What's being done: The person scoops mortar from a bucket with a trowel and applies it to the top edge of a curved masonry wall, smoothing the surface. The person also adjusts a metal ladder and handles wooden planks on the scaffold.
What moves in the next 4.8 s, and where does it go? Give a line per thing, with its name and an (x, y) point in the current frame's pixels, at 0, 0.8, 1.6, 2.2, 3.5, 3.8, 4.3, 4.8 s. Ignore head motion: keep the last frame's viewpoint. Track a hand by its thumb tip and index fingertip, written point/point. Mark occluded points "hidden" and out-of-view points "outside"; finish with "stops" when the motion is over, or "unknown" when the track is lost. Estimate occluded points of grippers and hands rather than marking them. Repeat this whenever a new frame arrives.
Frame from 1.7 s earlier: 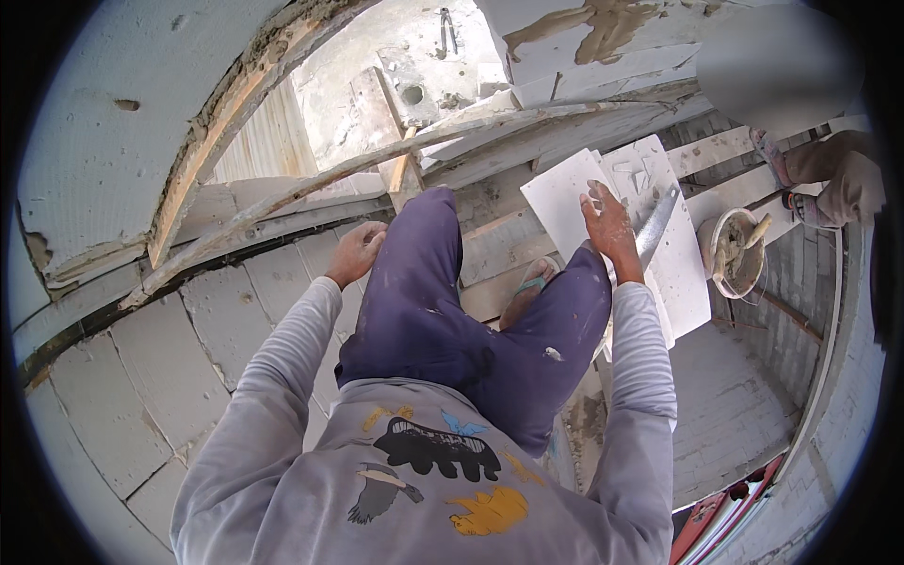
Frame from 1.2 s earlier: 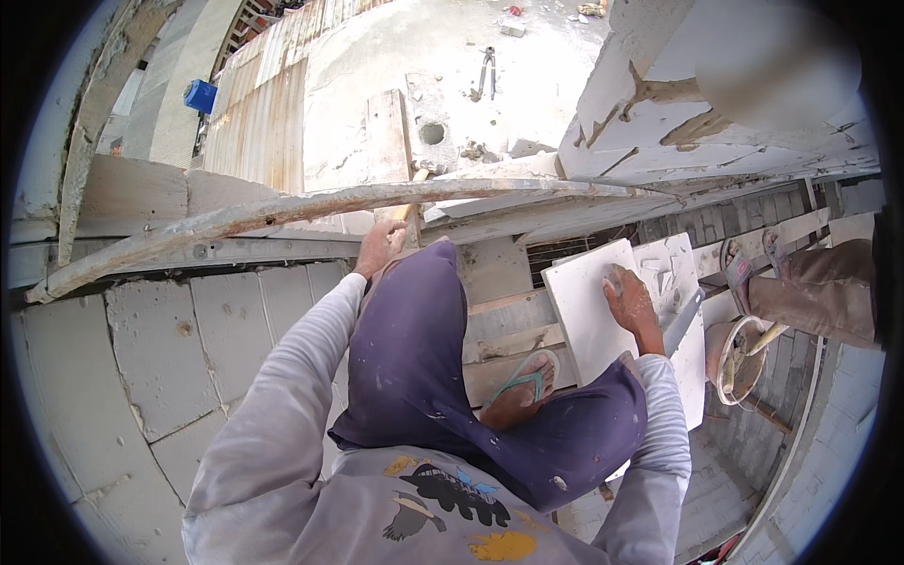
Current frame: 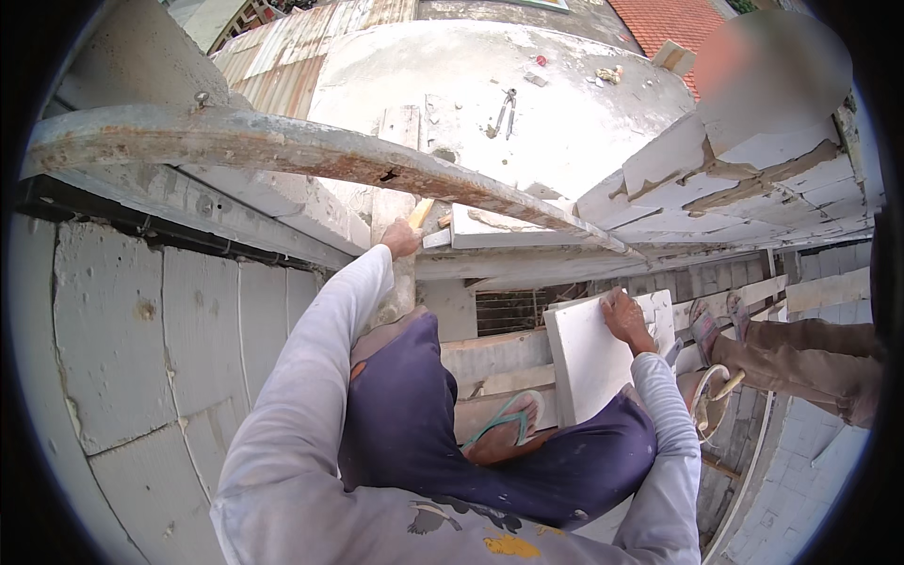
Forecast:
left hand: (420, 234)/(399, 228) (393, 207)/(382, 202) (405, 181)/(375, 158) (402, 191)/(377, 162) (405, 196)/(380, 161) (407, 191)/(397, 170) (447, 148)/(451, 138) (406, 206)/(396, 176)
right hand: (601, 300)/(612, 297) (588, 294)/(594, 282) (576, 310)/(583, 299) (573, 324)/(583, 310) (575, 312)/(582, 303) (576, 305)/(581, 296) (579, 303)/(581, 292) (575, 319)/(583, 310)

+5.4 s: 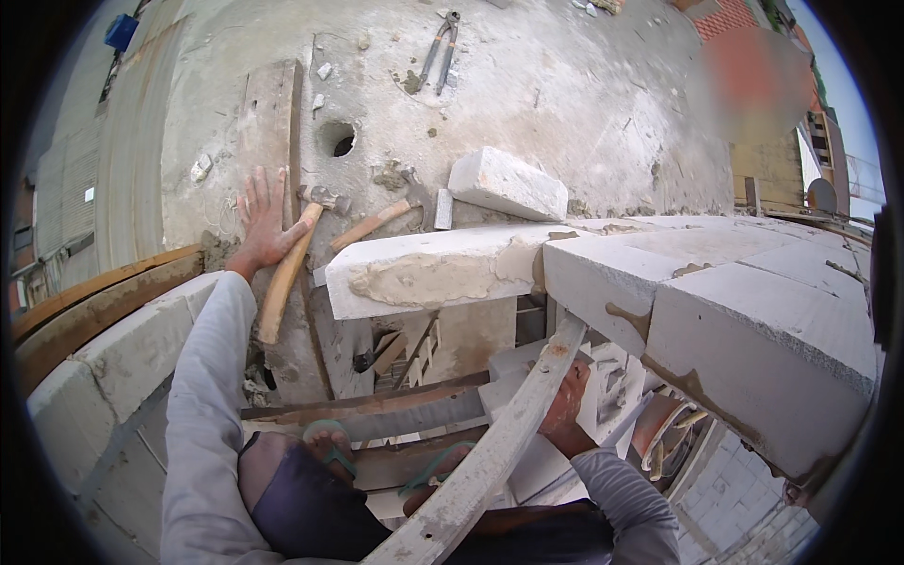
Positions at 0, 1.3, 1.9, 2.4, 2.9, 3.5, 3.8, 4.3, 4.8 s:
right hand: (527, 400)/(536, 371) (515, 367)/(527, 352) (551, 397)/(560, 383) (579, 539)/(595, 522) (604, 516)/(605, 505) outside outside/(497, 562) outside outside

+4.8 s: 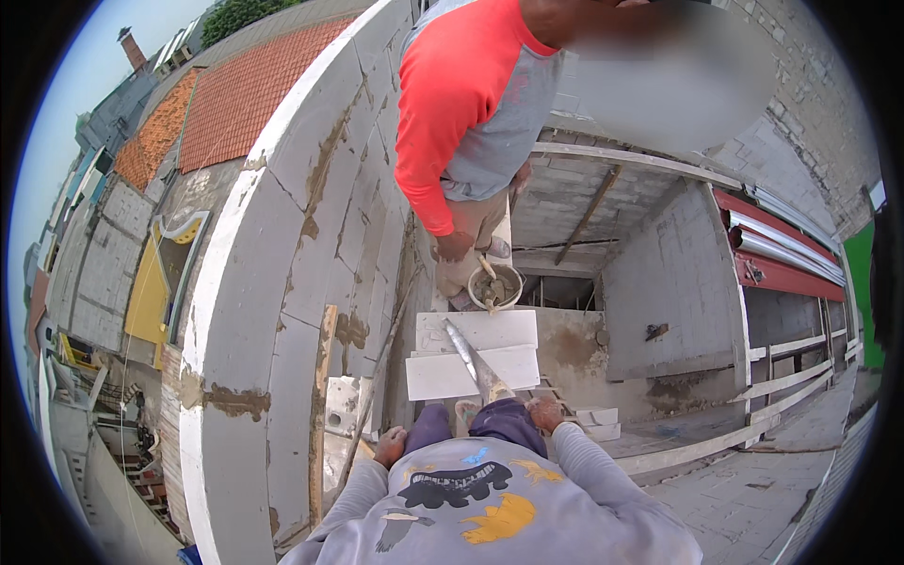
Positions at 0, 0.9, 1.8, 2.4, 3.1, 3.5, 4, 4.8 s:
left hand: (403, 431)/(402, 427) (408, 385)/(408, 388) (448, 402)/(449, 400) (663, 366)/(669, 348) (484, 370)/(482, 368) (543, 403)/(540, 399) (627, 432)/(624, 428) (691, 455)/(687, 451)
right hand: (522, 408)/(528, 405) (565, 466)/(576, 466) unknown

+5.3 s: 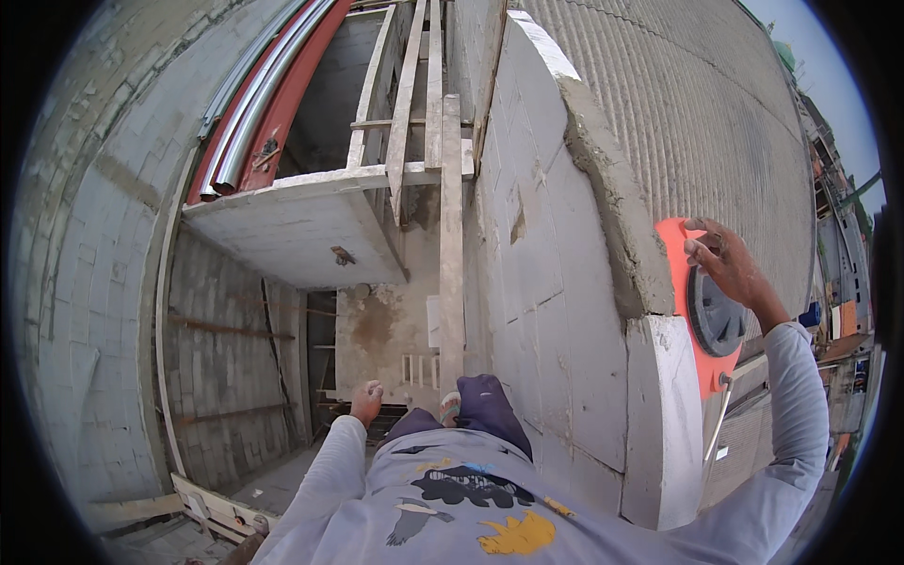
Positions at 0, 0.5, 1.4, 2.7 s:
left hand: (379, 385)/(378, 381) (379, 367)/(378, 366) (377, 243)/(372, 249) (397, 189)/(398, 193)
right hand: (690, 245)/(690, 229) (600, 93)/(608, 104) (574, 67)/(580, 82) unknown

